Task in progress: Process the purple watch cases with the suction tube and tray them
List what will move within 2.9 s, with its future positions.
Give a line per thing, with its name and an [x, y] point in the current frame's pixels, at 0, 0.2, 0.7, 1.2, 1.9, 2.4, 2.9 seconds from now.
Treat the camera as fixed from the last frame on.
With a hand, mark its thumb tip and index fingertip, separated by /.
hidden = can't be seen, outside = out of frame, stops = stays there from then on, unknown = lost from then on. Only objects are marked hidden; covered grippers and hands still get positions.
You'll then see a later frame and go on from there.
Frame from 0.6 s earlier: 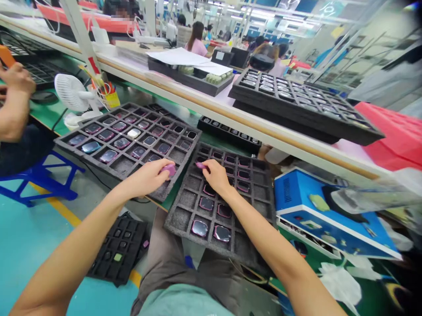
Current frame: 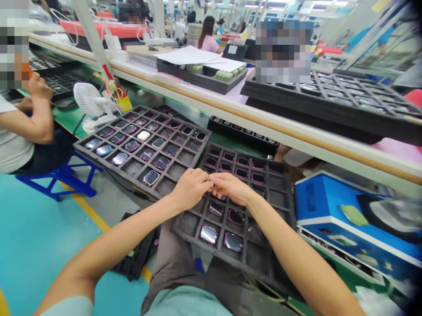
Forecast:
purple watch case: [119, 159] [119, 159] [122, 158] [194, 223] [192, 220] stops
purple watch case: [162, 162] [161, 163] [159, 165] [196, 202] [199, 199] stops
purple watch case: [171, 150] [171, 150] [171, 150] [171, 150] [173, 151] [269, 190] [268, 205]
purple watch case: [146, 154] [146, 154] [146, 154] [146, 154] [146, 154] [150, 150] [264, 222]
thin white suction tube: hidden hidden hidden hidden [278, 245] [278, 245] [285, 239]
left hand: [208, 186]/[211, 189] [181, 178]/[183, 169] [125, 163]/[119, 158] [180, 226]/[188, 226] [162, 180]/[164, 178] [157, 148]/[146, 148] [260, 221]/[265, 223]
right hand: [206, 173]/[204, 183] [204, 182]/[203, 186] [162, 171]/[155, 166] [198, 202]/[194, 201] [175, 157]/[169, 153] [269, 191]/[264, 188] [276, 237]/[271, 223]

